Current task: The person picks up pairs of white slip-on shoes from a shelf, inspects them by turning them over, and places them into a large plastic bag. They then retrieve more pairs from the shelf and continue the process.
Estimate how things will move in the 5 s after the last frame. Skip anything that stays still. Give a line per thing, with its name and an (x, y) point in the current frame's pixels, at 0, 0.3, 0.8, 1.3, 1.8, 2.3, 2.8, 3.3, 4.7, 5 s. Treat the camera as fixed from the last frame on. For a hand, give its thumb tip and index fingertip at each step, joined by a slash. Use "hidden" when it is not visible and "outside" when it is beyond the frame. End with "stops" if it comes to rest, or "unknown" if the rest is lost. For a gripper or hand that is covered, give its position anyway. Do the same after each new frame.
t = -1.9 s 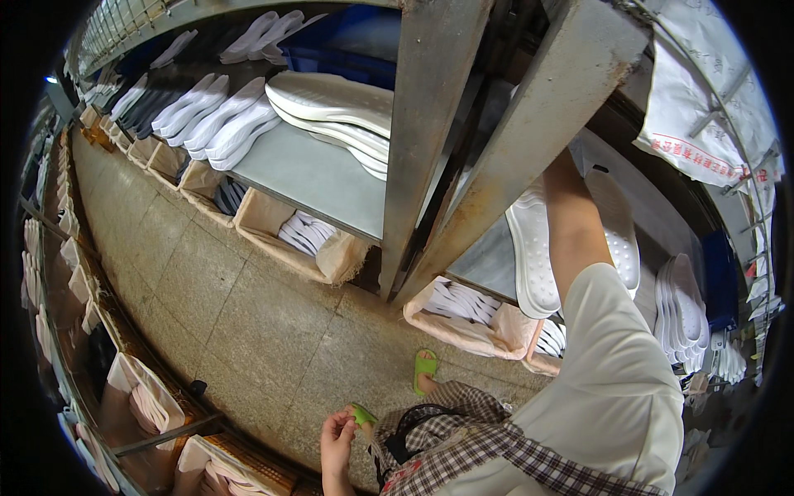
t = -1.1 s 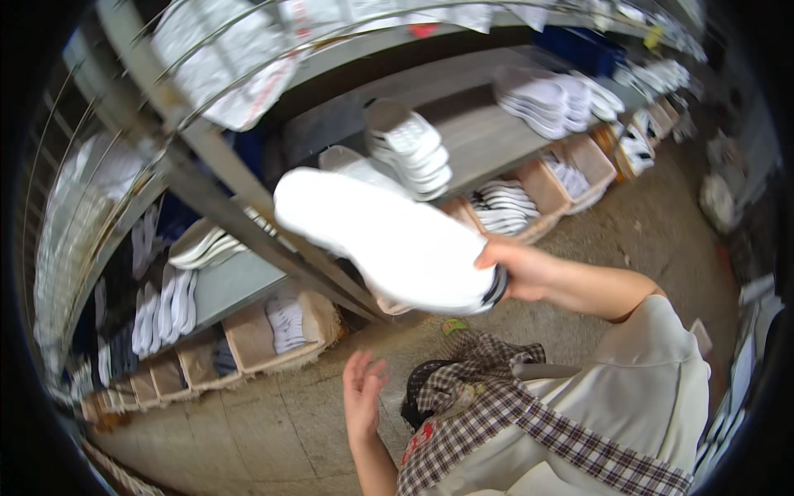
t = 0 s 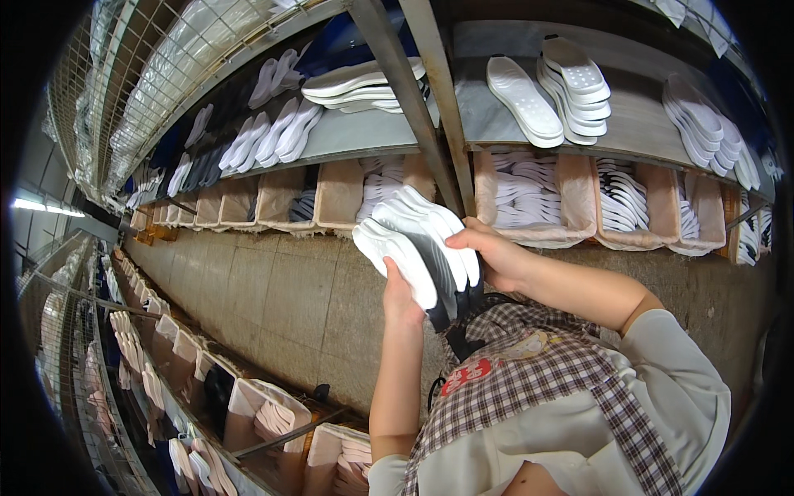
stack of white soles with black treads: (419, 252) (394, 245) (370, 246) (362, 232) (358, 237) (359, 264) (365, 258) (363, 261) (396, 232) (385, 263)
left hand: (386, 255)/(417, 240) (366, 255)/(398, 234) (359, 265)/(387, 237) (370, 260)/(370, 239) (377, 267)/(371, 248) (362, 264)/(357, 250) (355, 262)/(374, 244) (362, 265)/(380, 246) (339, 269)/(348, 255) (381, 261)/(384, 246)
right hand: (447, 241)/(441, 235) (440, 276)/(441, 247) (453, 301)/(442, 250) (433, 269)/(414, 224) (433, 275)/(414, 232) (435, 268)/(409, 228) (425, 244)/(398, 220) (431, 292)/(406, 248) (458, 232)/(414, 244) (447, 269)/(413, 248)

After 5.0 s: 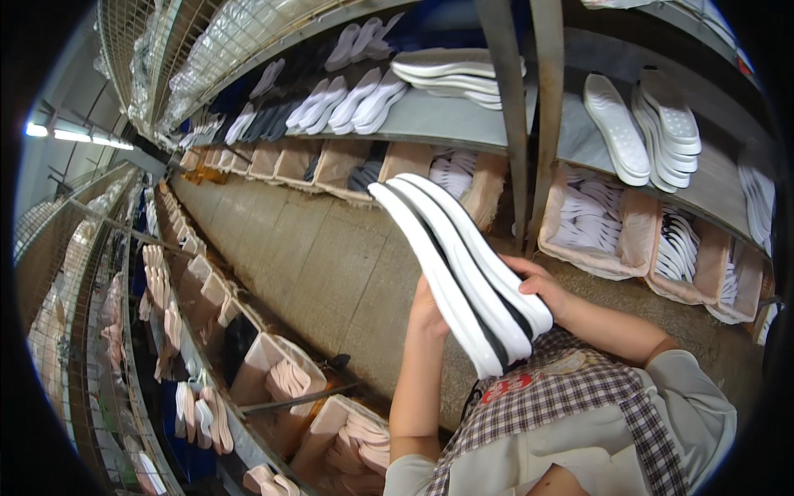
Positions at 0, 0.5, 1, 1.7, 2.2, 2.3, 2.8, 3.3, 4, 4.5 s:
stack of white soles with black treads: (462, 270) (490, 246) (591, 212) (612, 115) (626, 107) (628, 106) (620, 118) stops
left hand: (455, 266)/(460, 249) (497, 251)/(478, 217) (581, 217)/(560, 181) (592, 88)/(592, 100) (608, 88)/(614, 103) (609, 85)/(617, 100) (556, 227)/(554, 218) (528, 344)/(529, 336) (594, 365)/(592, 361) (589, 360)/(587, 354)
right hand: (521, 291)/(488, 258) (523, 313)/(528, 249) (601, 259)/(603, 216) (700, 200)/(697, 192) (684, 160)/(669, 158) (684, 167)/(671, 162) (624, 255)/(618, 253) (585, 343)/(570, 341) (707, 321)/(693, 321) (716, 320)/(701, 326)

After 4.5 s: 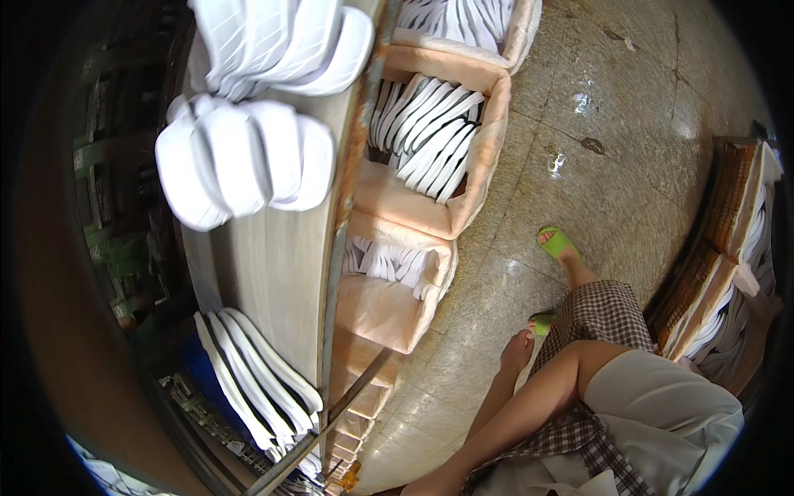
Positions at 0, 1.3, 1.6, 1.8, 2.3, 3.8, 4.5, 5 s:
stack of all-white soles: hidden (259, 457) (259, 457) (259, 457) (241, 402) (301, 495) outside outside
left hand: (533, 340)/(529, 333) (496, 429)/(495, 424) (473, 444)/(475, 440) (461, 453)/(464, 450) (456, 459)/(457, 456) (335, 488)/(326, 481) (356, 485)/(368, 485) (357, 493)/(368, 494)
right hand: outside outside (345, 484)/(339, 477) (302, 461)/(298, 457) (256, 399)/(251, 386) outside/(314, 486) outside outside

